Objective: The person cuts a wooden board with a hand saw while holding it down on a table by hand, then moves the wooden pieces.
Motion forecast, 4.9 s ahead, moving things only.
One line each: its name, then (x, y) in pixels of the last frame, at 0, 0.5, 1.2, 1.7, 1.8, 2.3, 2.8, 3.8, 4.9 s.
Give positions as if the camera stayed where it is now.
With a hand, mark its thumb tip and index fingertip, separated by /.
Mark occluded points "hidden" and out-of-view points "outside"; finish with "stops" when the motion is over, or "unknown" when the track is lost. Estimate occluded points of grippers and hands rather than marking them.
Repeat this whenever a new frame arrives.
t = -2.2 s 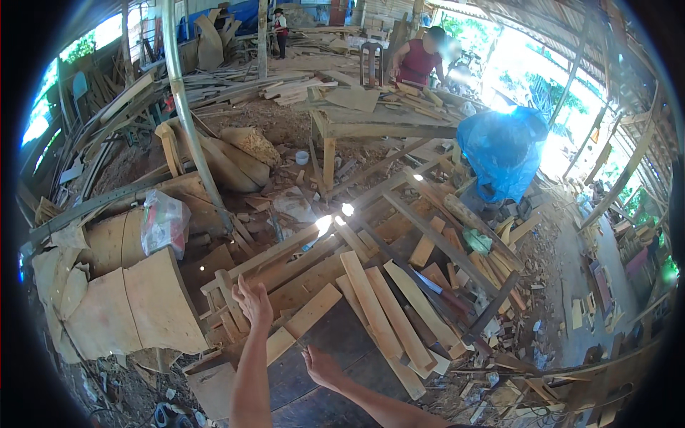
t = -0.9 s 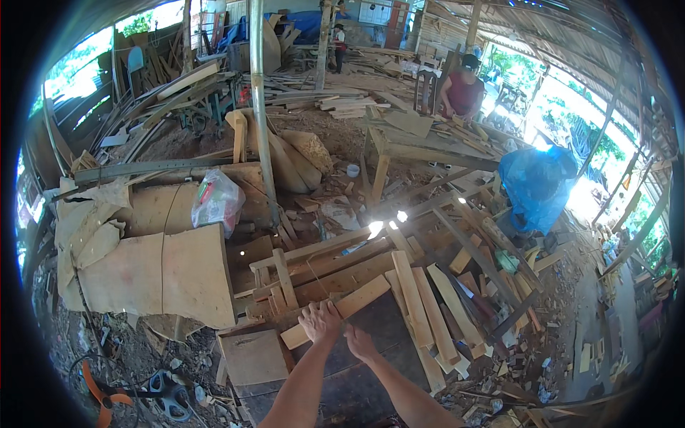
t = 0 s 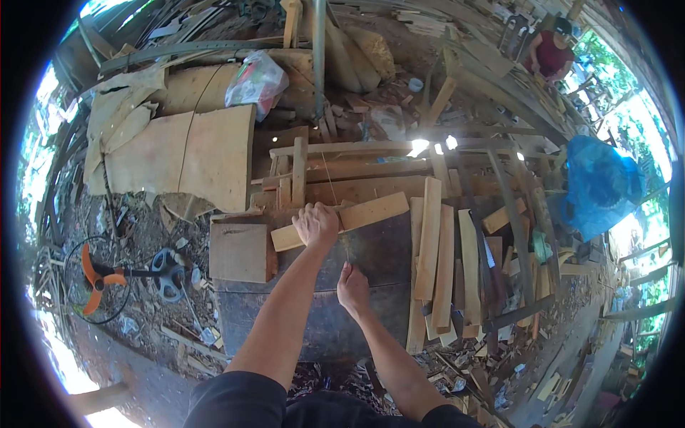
thin-bladed hand saw: (338, 217) (344, 234) (349, 224) (351, 224) (350, 223) (352, 224) (347, 220) stops
left hand: (324, 206)/(321, 212) (325, 207)/(322, 213) (354, 256)/(351, 253) (358, 257)/(355, 257) (357, 258)/(354, 256) (359, 260)/(356, 259) (351, 257)/(349, 259) (336, 157)/(337, 159) (335, 220)/(323, 194)
right hand: (348, 263)/(348, 273) (363, 293)/(363, 295) (368, 273)/(355, 282) (368, 275)/(357, 282) (367, 274)/(356, 281) (365, 273)/(355, 280) (361, 262)/(355, 275) (351, 254)/(355, 257) (353, 250)/(359, 253)

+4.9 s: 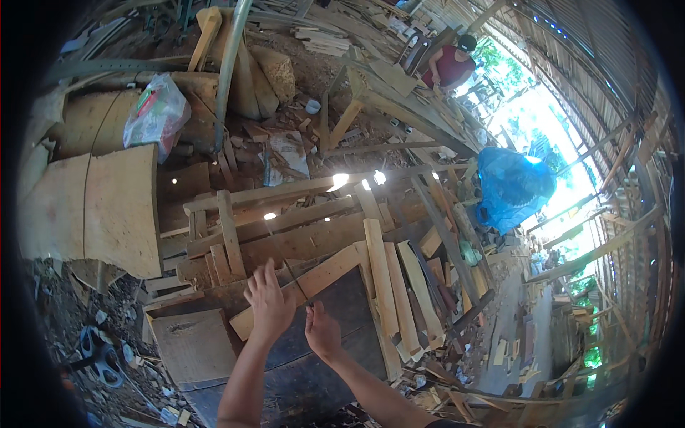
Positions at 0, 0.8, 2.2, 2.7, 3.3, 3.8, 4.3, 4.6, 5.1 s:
thin-bladed hand saw: (293, 278) (306, 295) (296, 283) (296, 276) (296, 287) (299, 290) (288, 285) (292, 276) (293, 280)
light wooden board: (299, 289) (301, 289) (293, 285) (294, 281) (292, 288) (289, 281) (286, 282) (290, 276) (293, 277)
left hand: (286, 286)/(266, 259) (285, 301)/(285, 287) (288, 300)/(278, 283) (280, 298)/(277, 278) (278, 297)/(276, 278) (277, 297)/(274, 274) (282, 299)/(271, 268) (284, 297)/(271, 269) (290, 295)/(274, 271)
right hand: (310, 309)/(315, 309) (312, 313)/(314, 311) (315, 311)/(320, 315) (315, 310)/(318, 313) (312, 312)/(317, 316) (320, 318)/(326, 319) (302, 305)/(303, 299) stops

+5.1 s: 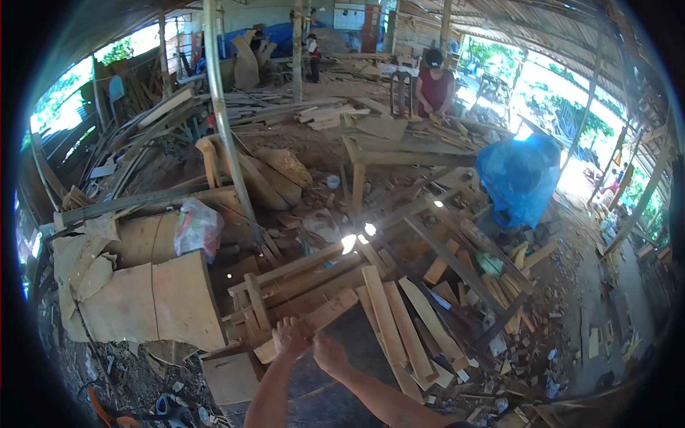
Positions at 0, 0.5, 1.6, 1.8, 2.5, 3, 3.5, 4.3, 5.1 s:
left hand: (311, 339)/(295, 322) (310, 336)/(294, 322) (311, 333)/(296, 319) (311, 334)/(295, 321) (344, 138)/(313, 112) (288, 336)/(274, 317) (305, 336)/(289, 319) (301, 333)/(296, 317) (304, 332)/(301, 317)
right hand: (317, 343)/(319, 336) (317, 340)/(319, 338) (317, 337)/(321, 335) (315, 338)/(318, 337) (311, 332)/(314, 333) (312, 332)/(311, 336) (317, 334)/(318, 334) (320, 336)/(322, 335) (324, 345)/(330, 345)

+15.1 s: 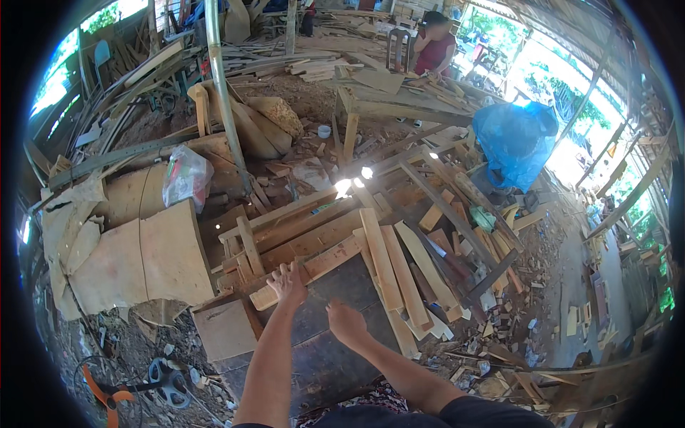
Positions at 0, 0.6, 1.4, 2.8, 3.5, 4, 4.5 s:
thin-bladed hand saw: (311, 280) (312, 269) (313, 267) (314, 264) (310, 272) (314, 261) (310, 271)
left hand: (296, 290)/(292, 263) (300, 288)/(298, 263) (303, 284)/(300, 257) (303, 284)/(300, 262) (301, 285)/(297, 258) (307, 281)/(304, 256) (302, 285)/(298, 260)
right hand: (327, 304)/(330, 303) (320, 287)/(324, 288) (324, 289)/(330, 290) (326, 291)/(333, 293) (327, 297)/(334, 297) (327, 286)/(333, 288) (326, 296)/(333, 297)

